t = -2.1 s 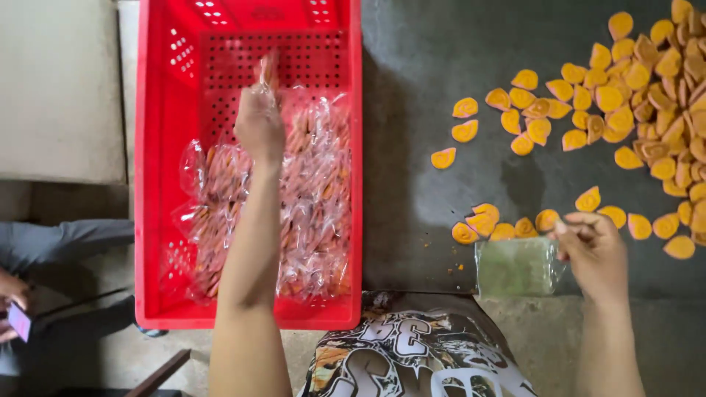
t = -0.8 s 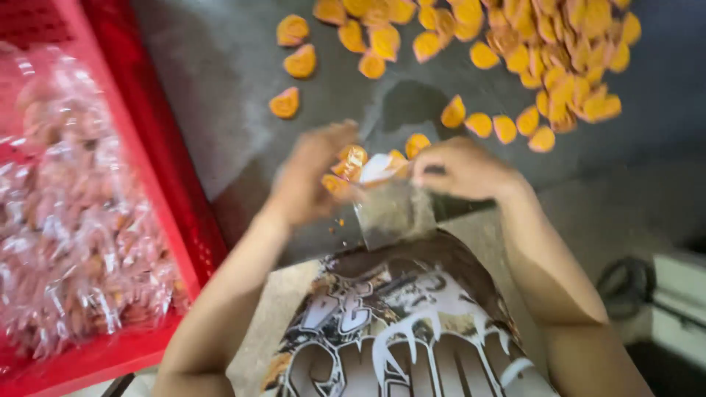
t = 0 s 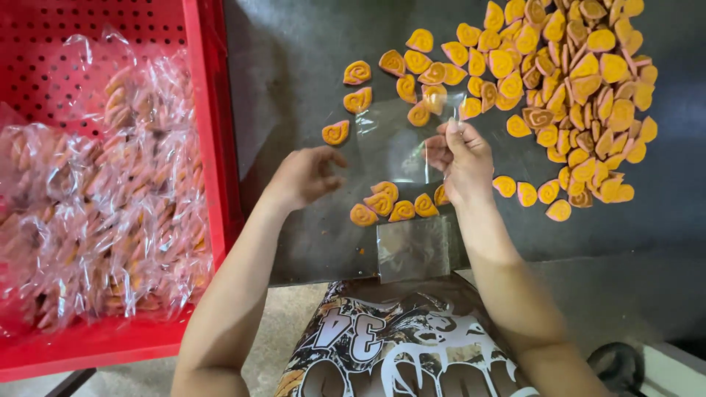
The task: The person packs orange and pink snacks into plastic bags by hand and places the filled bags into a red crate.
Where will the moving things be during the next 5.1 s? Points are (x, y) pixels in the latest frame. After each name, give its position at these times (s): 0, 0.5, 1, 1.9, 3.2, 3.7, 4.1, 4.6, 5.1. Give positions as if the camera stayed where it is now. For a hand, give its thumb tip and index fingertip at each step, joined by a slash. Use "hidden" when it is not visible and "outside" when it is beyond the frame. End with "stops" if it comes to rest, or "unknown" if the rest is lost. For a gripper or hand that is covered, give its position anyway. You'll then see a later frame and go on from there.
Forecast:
clear plastic bag: (406, 138) (365, 183) (364, 174) (259, 95) (316, 110) (317, 128) (323, 118) (391, 129) (415, 148)
handful of orange and pink snacks: (356, 73) (356, 73) (356, 73) (376, 79) (383, 210) (374, 152) (361, 132) (383, 135) (409, 166)
left hand: (342, 190)/(344, 169) (373, 178)/(369, 153) (367, 165)/(360, 169) (259, 122)/(241, 81) (297, 131)/(295, 88) (315, 145)/(318, 106) (344, 148)/(348, 102) (378, 168)/(401, 125) (402, 147)/(386, 110)
right hand: (455, 124)/(443, 133) (386, 169)/(390, 169) (389, 133)/(398, 128) (362, 86)/(375, 73) (384, 221)/(374, 190) (366, 167)/(379, 128) (352, 147)/(361, 113) (385, 142)/(415, 100) (415, 151)/(425, 154)

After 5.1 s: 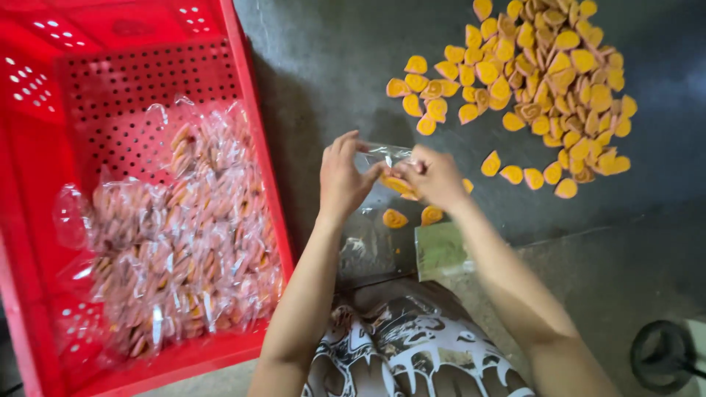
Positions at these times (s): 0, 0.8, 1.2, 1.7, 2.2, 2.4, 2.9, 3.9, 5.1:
stack of empty plastic bags: (443, 249) (443, 249) (451, 233) (433, 236) stops
clear plastic bag: (392, 171) (167, 138) (157, 209) (157, 209) (157, 209) (157, 209) (157, 209) hidden hidden
clear plastic bag: hidden hidden (459, 218) (428, 216) (435, 163) (412, 184) (387, 196) (335, 141) (325, 143)
handful of orange and pink snacks: hidden hidden hidden hidden hidden hidden hidden (383, 112) (386, 129)
left hand: (385, 170)/(364, 141) (161, 131)/(153, 127) (357, 168)/(348, 142) (427, 223)/(428, 201) (406, 193)/(409, 191) (396, 182)/(392, 192) (396, 226)/(386, 215) (316, 161)/(318, 132) (315, 161)/(318, 131)
right hand: (399, 171)/(410, 171) (468, 232)/(482, 232) (476, 218)/(486, 218) (447, 213)/(444, 211) (474, 182)/(468, 183) (468, 177)/(474, 173) (395, 216)/(396, 217) (379, 117)/(378, 101) (386, 131)/(388, 114)

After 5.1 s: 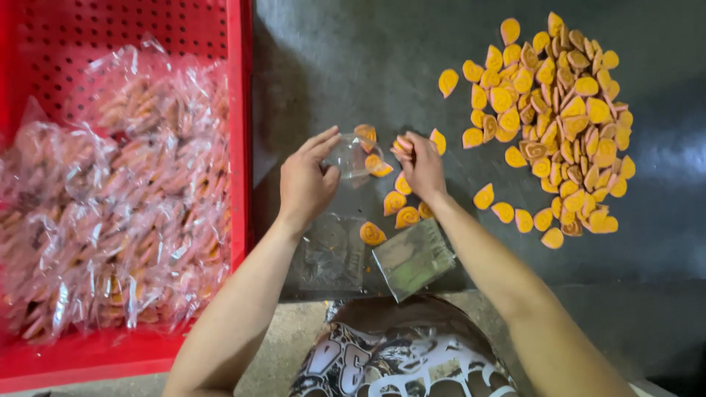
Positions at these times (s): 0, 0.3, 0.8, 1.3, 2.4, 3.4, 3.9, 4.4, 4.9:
clear plastic bag: (333, 254) (333, 254) (333, 254) (333, 254) (333, 254) (407, 239) (377, 198) (351, 163) (352, 165)
clear plastic bag: (353, 157) (352, 140) (386, 176) (447, 183) (142, 94) (137, 108) stops
handful of orange and pink snacks: (403, 148) (368, 142) (417, 173) (430, 185) hidden hidden hidden hidden hidden
handful of orange and pink snacks: hidden hidden hidden hidden (457, 178) (457, 178) (457, 178) (431, 182) (419, 170)
left hand: (330, 170)/(340, 137) (320, 159)/(327, 129) (362, 189)/(368, 155) (424, 225)/(454, 187) (144, 96)/(114, 80) (427, 243)/(412, 247) (373, 199)/(376, 202) (325, 177)/(341, 145) (328, 177)/(342, 145)
right hand: (401, 149)/(409, 132) (365, 148)/(370, 126) (413, 187)/(424, 153) (430, 190)/(452, 182) (425, 246)/(433, 238) (461, 225)/(466, 217) (406, 194)/(416, 203) (426, 195)/(431, 164) (413, 184)/(411, 178)

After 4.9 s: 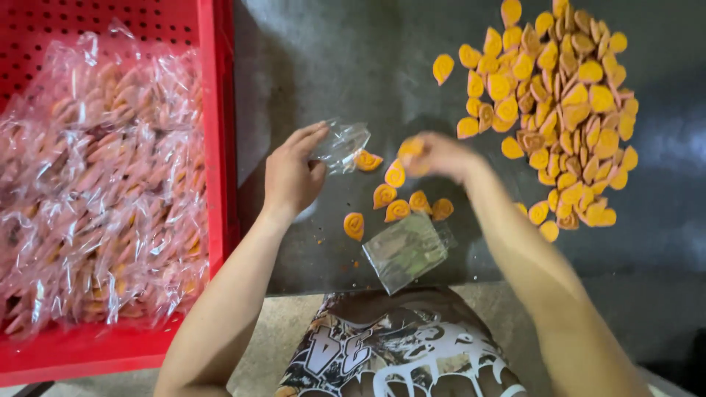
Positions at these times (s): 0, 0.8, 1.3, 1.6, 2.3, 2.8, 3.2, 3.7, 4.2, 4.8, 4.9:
clear plastic bag: (343, 147) (465, 173) (502, 197) (492, 210) (476, 229) (83, 95) hidden hidden hidden hidden hidden
clear plastic bag: hidden hidden hidden hidden hidden hidden (449, 229) (441, 229) (450, 181) (397, 179) (411, 177)
handful of orange and pink snacks: (411, 150) (413, 180) (448, 197) (430, 198) (419, 206) hidden hidden hidden hidden hidden hidden
left hand: (314, 159)/(327, 125) (398, 185)/(403, 153) (417, 223)/(454, 185) (412, 207)/(426, 163) (393, 194)/(398, 181) (91, 83)/(65, 67) (150, 82)/(100, 27) (387, 176)/(400, 141) (407, 204)/(411, 183) (370, 180)/(363, 176) (388, 198)/(397, 200)
right hand: (405, 164)/(404, 159) (401, 182)/(425, 156) (424, 193)/(446, 179) (434, 211)/(436, 175) (448, 198)/(454, 179) (443, 222)/(446, 215) (467, 231)/(472, 226) (458, 222)/(457, 221) (481, 187)/(477, 185) (421, 178)/(432, 182) (426, 175)/(434, 171)

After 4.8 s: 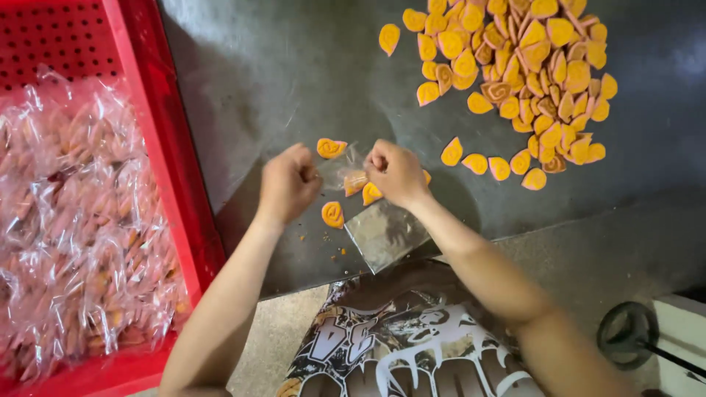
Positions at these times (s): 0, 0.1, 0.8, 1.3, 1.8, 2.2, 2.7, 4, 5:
clear plastic bag: (342, 171) (353, 166) (360, 214) (329, 186) (256, 131) (275, 133) (306, 160) (359, 174) (8, 121)
handful of orange and pink snacks: hidden hidden (412, 172) (385, 124) (366, 183) (339, 166) (357, 186) (373, 184) hidden
left hand: (315, 177)/(306, 175) (328, 191)/(336, 191) (338, 238)/(361, 217) (307, 203)/(326, 173) (226, 166)/(221, 126) (250, 164)/(249, 126) (282, 163)/(291, 130) (353, 181)/(342, 141) (30, 134)/outside
right hand: (368, 166)/(379, 168) (374, 161)/(381, 156) (416, 173)/(423, 168) (385, 125)/(386, 125) (371, 196)/(361, 176) (335, 185)/(340, 161) (353, 189)/(356, 173) (380, 189)/(385, 183) (406, 226)/(415, 221)

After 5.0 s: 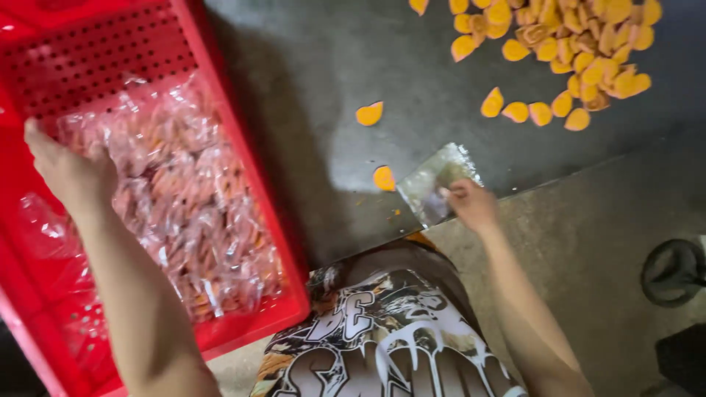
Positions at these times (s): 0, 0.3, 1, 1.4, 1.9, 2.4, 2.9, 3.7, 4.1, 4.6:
clear plastic bag: hidden (426, 182) (369, 171) (389, 169) (346, 142) (299, 100) (298, 107) (299, 105) (336, 120) (387, 143)
handful of orange and pink snacks: (515, 111) (515, 111) (515, 111) (515, 111) (506, 133) (423, 122) (396, 126) (346, 192) (366, 195) (395, 165)
left hand: (94, 143)/(44, 118) (357, 162)/(341, 126) (378, 201)/(374, 188) (363, 195)/(376, 186) (311, 165)/(317, 133) (268, 148)/(260, 115) (270, 152)/(263, 119) (271, 150)/(261, 116) (302, 153)/(297, 117) (393, 183)/(386, 132)
right hand: (443, 193)/(454, 188) (429, 176)/(435, 181) (372, 191)/(382, 186) (400, 151)/(400, 145) (500, 128)/(513, 121) (418, 115)/(430, 105) (396, 129)/(417, 109) (363, 198)/(362, 173) (370, 204)/(378, 177) (390, 178)/(402, 145)

